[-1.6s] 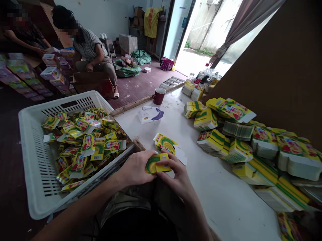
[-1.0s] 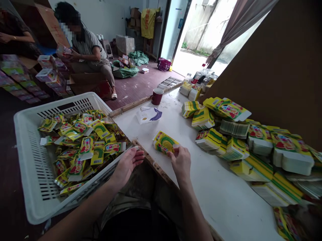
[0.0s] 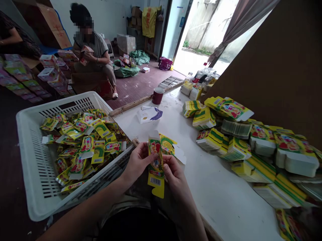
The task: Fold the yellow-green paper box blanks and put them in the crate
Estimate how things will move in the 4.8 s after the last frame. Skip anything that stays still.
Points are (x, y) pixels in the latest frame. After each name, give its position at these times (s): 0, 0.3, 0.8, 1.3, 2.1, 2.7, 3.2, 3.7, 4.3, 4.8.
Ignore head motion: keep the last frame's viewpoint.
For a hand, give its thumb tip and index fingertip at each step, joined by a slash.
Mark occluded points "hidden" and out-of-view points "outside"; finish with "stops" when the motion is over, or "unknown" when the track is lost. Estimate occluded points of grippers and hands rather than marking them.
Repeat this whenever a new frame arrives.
yellow-green paper box: (155, 164) (154, 162) (156, 161) (164, 167) (156, 162) (93, 125) hidden hidden hidden hidden
yellow-green paper box: (169, 145) (169, 145) (169, 145) (169, 145) (169, 145) (166, 144) (151, 156) (157, 162) (156, 167) (164, 164)
left hand: (159, 153)/(155, 146) (162, 160)/(156, 148) (144, 154)/(154, 142) (164, 177)/(164, 156) (155, 170)/(153, 154) (120, 137)/(129, 137) (151, 149)/(157, 147) unknown
right hand: (164, 162)/(160, 160) (159, 166)/(160, 159) (171, 164)/(164, 162) (172, 162)/(164, 150) (161, 169)/(156, 159) (172, 151)/(173, 147) (160, 167)/(164, 170) (154, 169)/(159, 159) (161, 173)/(153, 166) unknown

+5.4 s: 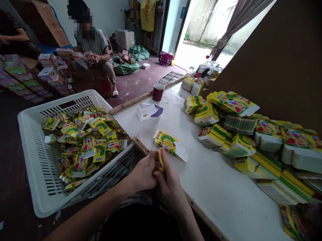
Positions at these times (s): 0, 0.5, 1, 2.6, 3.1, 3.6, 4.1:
yellow-green paper box: (160, 161) (156, 163) (120, 137) (101, 157) stops
yellow-green paper box: (168, 143) (168, 143) (168, 143) (145, 158) (161, 155) (155, 169) (165, 163)
left hand: (160, 172)/(163, 160) (157, 173)/(155, 155) (122, 138)/(128, 136) unknown
right hand: (157, 169)/(160, 150) (159, 171)/(154, 162) (168, 152)/(175, 142) (147, 174)/(155, 161) (163, 160)/(167, 164) (162, 171)/(156, 163) (164, 159)/(161, 150)

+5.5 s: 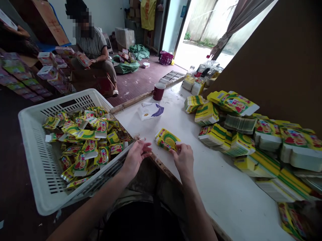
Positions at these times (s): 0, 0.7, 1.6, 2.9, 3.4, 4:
yellow-green paper box: (169, 140) (155, 153) (161, 156) (170, 164) (161, 162) (119, 131)
left hand: (143, 140)/(146, 141) (161, 152)/(167, 148) (156, 148)/(157, 146) (164, 180)/(168, 159) (158, 170)/(159, 152) (123, 135)/(128, 132)
right hand: (172, 148)/(174, 147) (161, 161)/(168, 163) (168, 159)/(164, 160) (169, 160)/(167, 145) (163, 170)/(163, 152) (171, 149)/(174, 142)

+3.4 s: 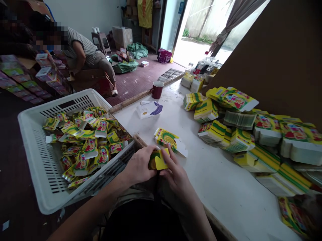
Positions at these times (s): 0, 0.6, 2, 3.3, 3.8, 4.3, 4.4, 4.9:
yellow-green paper box: (159, 159) (117, 129) (95, 123) stops
yellow-green paper box: (169, 140) (168, 138) (148, 150) (163, 159) (163, 158) (159, 154) (130, 136) (70, 123)
left hand: (157, 168)/(158, 150) (121, 133)/(127, 130) (150, 145)/(153, 144) (163, 173)/(163, 151) (164, 168)/(162, 150) (158, 161)/(156, 145) (133, 141)/(137, 134) (156, 148)/(158, 151)
right hand: (162, 167)/(162, 149) (170, 147)/(173, 139) (150, 164)/(158, 156) (163, 167)/(164, 149) (167, 162)/(166, 148) (164, 160)/(168, 143) (170, 151)/(175, 138) (174, 144)/(175, 147)

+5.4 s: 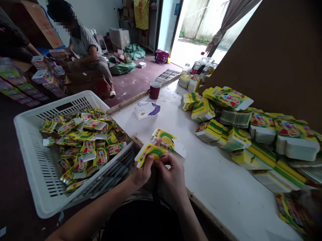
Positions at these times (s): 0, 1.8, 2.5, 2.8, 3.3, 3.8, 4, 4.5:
yellow-green paper box: (150, 154) (165, 162) (158, 162) (92, 128) (91, 124) stops
yellow-green paper box: (168, 140) (168, 140) (168, 140) (166, 139) (163, 142) (145, 155) (148, 155) (159, 160)
left hand: (156, 152)/(163, 148) (163, 177)/(165, 155) (157, 173)/(157, 150) (100, 137)/(115, 129) (153, 150)/(154, 143) (152, 152)/(151, 148) (161, 153)/(153, 145) (149, 155)/(157, 140)
right hand: (157, 159)/(161, 165) (164, 165)/(165, 147) (160, 170)/(157, 160) (171, 146)/(175, 140) (167, 151)/(173, 155) (151, 168)/(156, 162) (156, 162)/(156, 155) (170, 165)/(163, 160)

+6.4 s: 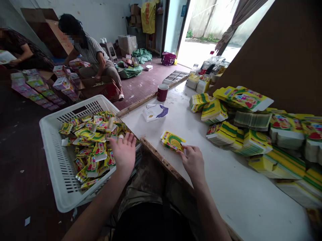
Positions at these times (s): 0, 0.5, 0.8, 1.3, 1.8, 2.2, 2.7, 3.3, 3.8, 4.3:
yellow-green paper box: (174, 141) (167, 152) (162, 159) (168, 157) (173, 159) (170, 157) (178, 166) (172, 160) (166, 151) hidden
left hand: (114, 135)/(128, 132) (169, 156)/(171, 150) (168, 157)/(174, 155) (171, 156)/(166, 148) (172, 162)/(174, 157) (157, 157)/(164, 138) (173, 178)/(173, 156) (168, 169)/(167, 152) (163, 158)/(158, 143) (159, 147)/(160, 148)
right hand: (181, 149)/(183, 146) (175, 161)/(180, 166) (172, 168)/(178, 169) (172, 163)/(172, 156) (179, 163)/(178, 165) (181, 164)/(176, 160) (177, 161)/(174, 151) (174, 166)/(176, 149) (173, 160)/(180, 142) (183, 150)/(185, 150)

